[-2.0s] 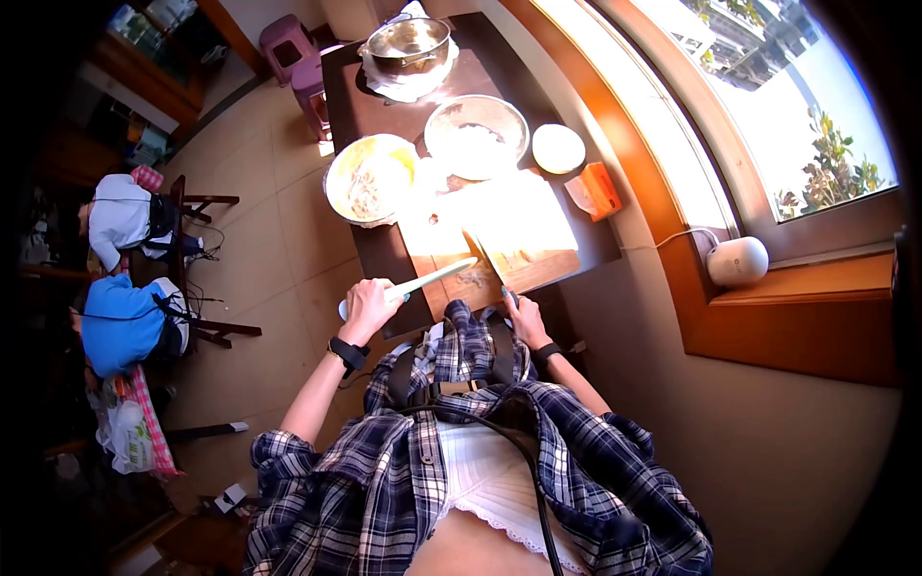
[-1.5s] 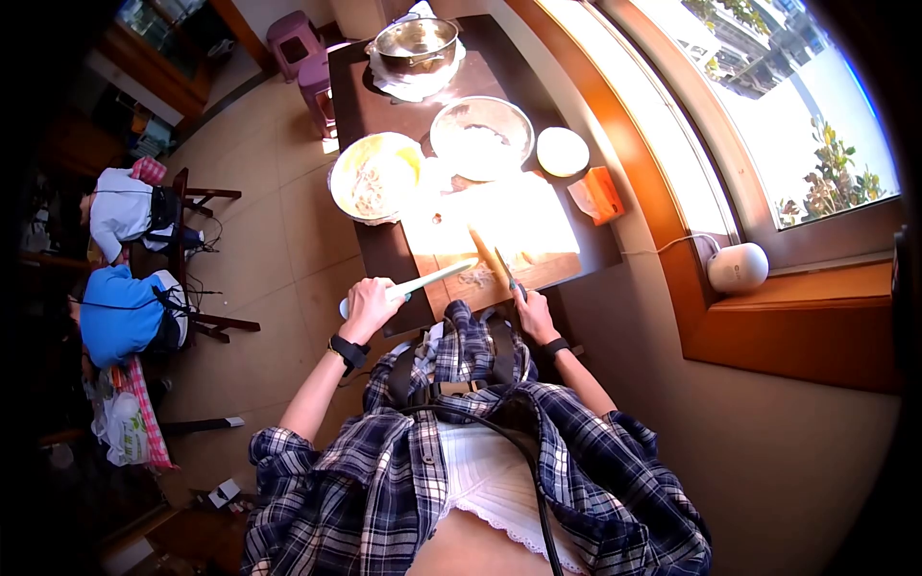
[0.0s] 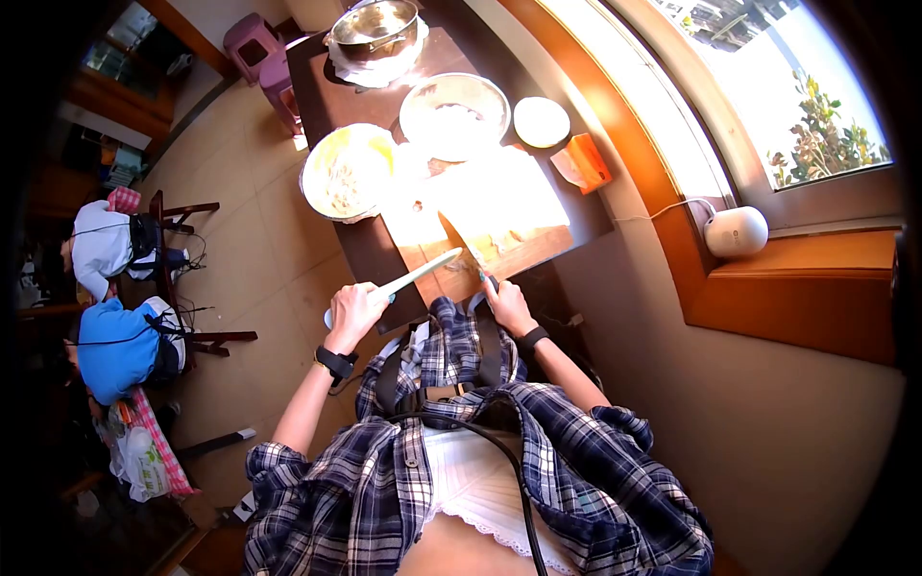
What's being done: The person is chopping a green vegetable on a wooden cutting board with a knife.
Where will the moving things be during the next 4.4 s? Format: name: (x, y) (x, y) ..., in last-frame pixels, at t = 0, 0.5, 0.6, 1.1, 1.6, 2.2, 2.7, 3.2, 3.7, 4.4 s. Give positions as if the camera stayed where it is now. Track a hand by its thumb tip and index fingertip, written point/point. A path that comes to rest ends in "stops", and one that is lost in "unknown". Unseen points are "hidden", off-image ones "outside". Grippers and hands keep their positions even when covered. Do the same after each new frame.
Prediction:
kitchen knife: (475, 262) (476, 266) (479, 264) (481, 263) (488, 267) (486, 259) (480, 259) (484, 253) (480, 265) (500, 251)
right hand: (481, 282)/(494, 294) (483, 285)/(496, 293) (485, 284)/(495, 290) (488, 283)/(495, 288) (493, 277)/(505, 291) (502, 279)/(491, 266) (494, 275)/(505, 279) (503, 278)/(495, 264) (489, 281)/(492, 281) (505, 263)/(516, 283)

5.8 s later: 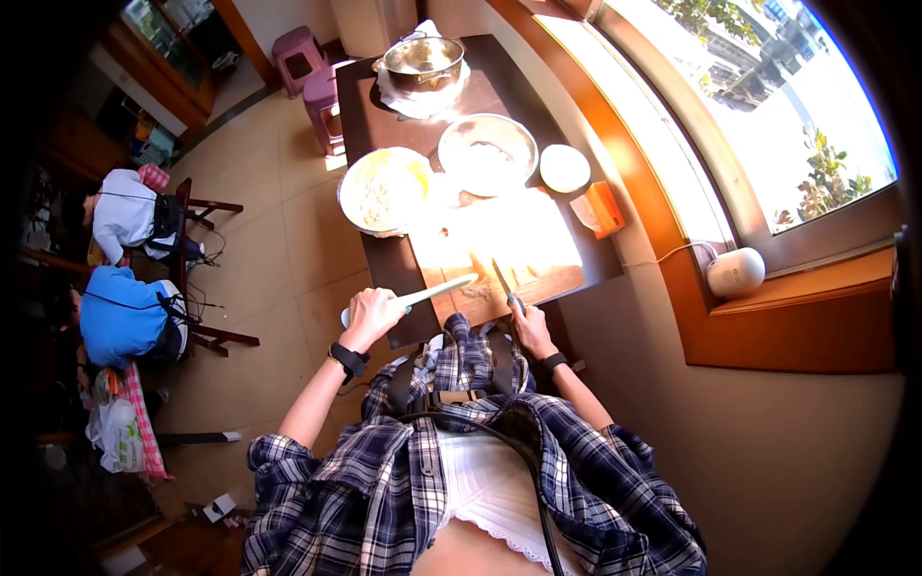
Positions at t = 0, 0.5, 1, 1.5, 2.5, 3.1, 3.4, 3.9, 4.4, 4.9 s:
pale green kitchen tongs: (412, 298) (412, 297) (411, 297) (408, 296) (411, 293) (416, 306) (421, 299) (438, 296) (451, 291) (404, 285)
kitchen knife: (507, 288) (503, 288) (497, 292) (498, 289) (495, 283) (501, 290) (506, 293) (516, 276) (537, 271) (520, 270)
left hand: (399, 308)/(395, 300) (400, 308)/(395, 299) (401, 309)/(396, 301) (397, 308)/(391, 302) (401, 304)/(396, 299) (405, 316)/(399, 310) (410, 308)/(405, 302) (424, 306)/(420, 300) (437, 301)/(430, 297) (397, 297)/(391, 292)
right hand: (512, 296)/(519, 317) (508, 300)/(518, 319) (502, 303)/(512, 318) (503, 298)/(513, 316) (504, 296)/(512, 316) (507, 303)/(514, 322) (513, 296)/(510, 322) (530, 283)/(519, 305) (551, 278)/(539, 301) (528, 278)/(530, 301)

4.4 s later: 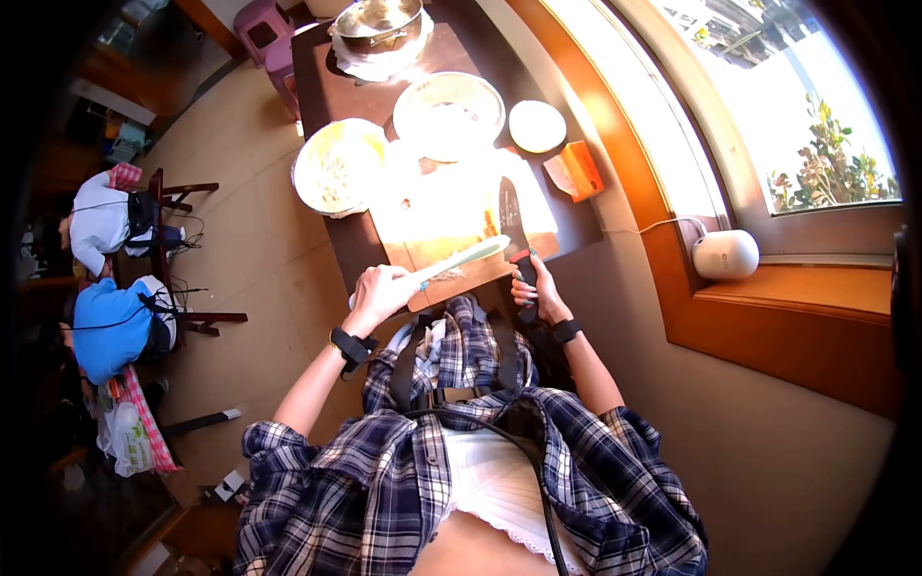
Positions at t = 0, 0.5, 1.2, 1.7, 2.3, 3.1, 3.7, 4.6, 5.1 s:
pale green kitchen tongs: (429, 271) (382, 266) (375, 285) (381, 286) (364, 307) (361, 306) (356, 312) (350, 304) (346, 311)
kitchen knife: (517, 242) (499, 241) (463, 265) (484, 271) (473, 266) (460, 264) (457, 266) (441, 268) (436, 270)
left hand: (416, 282)/(409, 277) (376, 279)/(369, 274) (364, 299)/(360, 294) (366, 302)/(362, 295) (354, 325)/(348, 322) (351, 322)/(345, 321) (346, 328)/(341, 326) (341, 320)/(335, 317) (337, 328)/(331, 327)
right hand: (531, 249)/(519, 273) (508, 251)/(510, 273) (477, 282)/(487, 297) (494, 276)/(508, 285) (482, 266)/(498, 271) (481, 268)/(493, 270) (475, 271)/(498, 277) (459, 278)/(477, 291) (449, 281)/(465, 290)

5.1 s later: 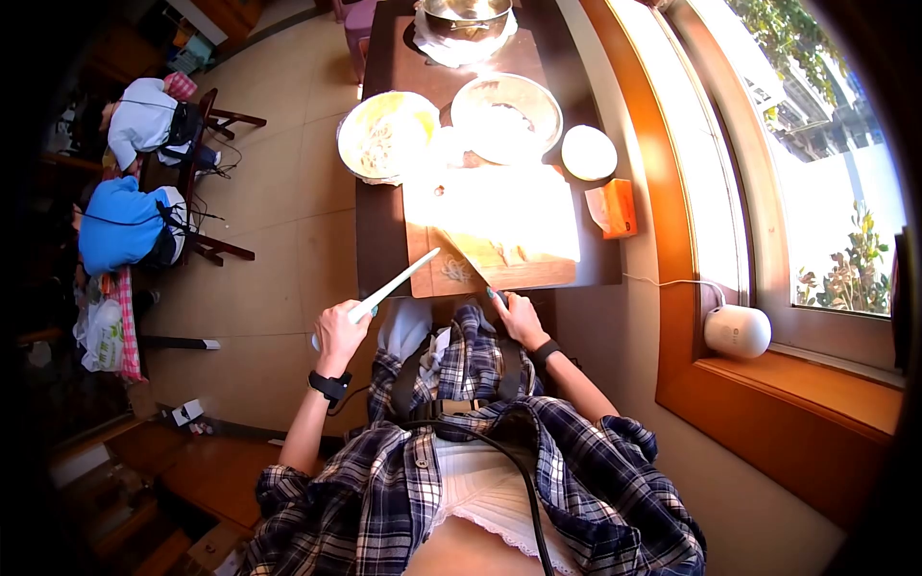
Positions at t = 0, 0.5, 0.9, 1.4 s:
kitchen knife: (480, 276) (480, 271) (478, 274) (505, 267)
right hand: (491, 292)/(501, 304) (492, 291)/(502, 303) (492, 293)/(501, 304) (511, 278)/(521, 302)

